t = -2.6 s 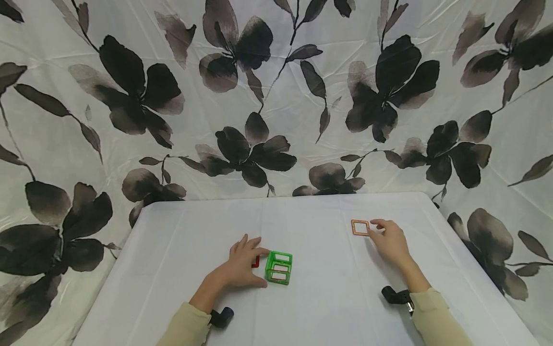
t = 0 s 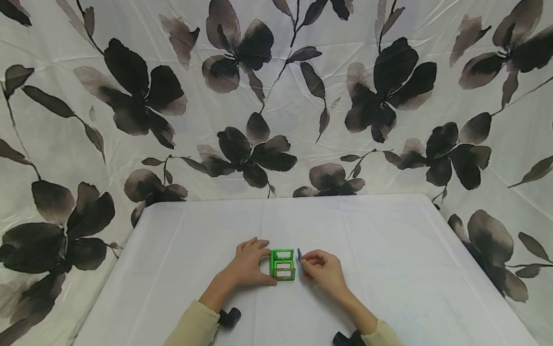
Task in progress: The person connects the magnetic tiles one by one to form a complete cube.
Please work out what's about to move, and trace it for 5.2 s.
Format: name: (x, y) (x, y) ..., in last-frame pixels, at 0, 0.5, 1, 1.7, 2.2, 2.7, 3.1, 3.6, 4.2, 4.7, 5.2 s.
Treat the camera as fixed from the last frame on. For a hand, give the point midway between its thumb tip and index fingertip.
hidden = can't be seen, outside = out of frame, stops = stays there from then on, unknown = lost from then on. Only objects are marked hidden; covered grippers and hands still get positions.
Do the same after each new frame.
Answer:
red square magnetic tile: (256, 257) (256, 257) (256, 257) (256, 257) (249, 256) (253, 248) (267, 249) (278, 253) (282, 255) stops
left hand: (268, 266) (268, 267) (269, 265) (243, 253) (237, 256) (242, 251) (256, 250) (266, 254) stops
right hand: (294, 260) (287, 263) (291, 259) (284, 260) stops

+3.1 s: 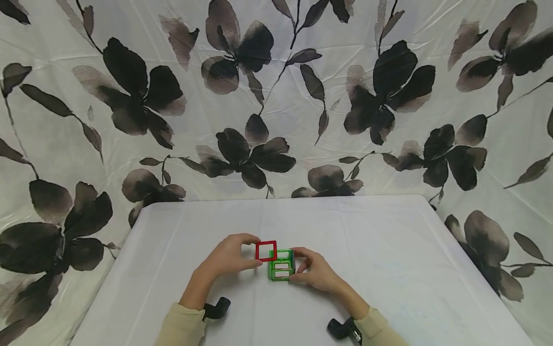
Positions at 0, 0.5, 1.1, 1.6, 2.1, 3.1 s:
red square magnetic tile: (266, 251) (277, 255) (281, 257) stops
left hand: (255, 251) (264, 255) (269, 257) (270, 257) (266, 257) (267, 261)

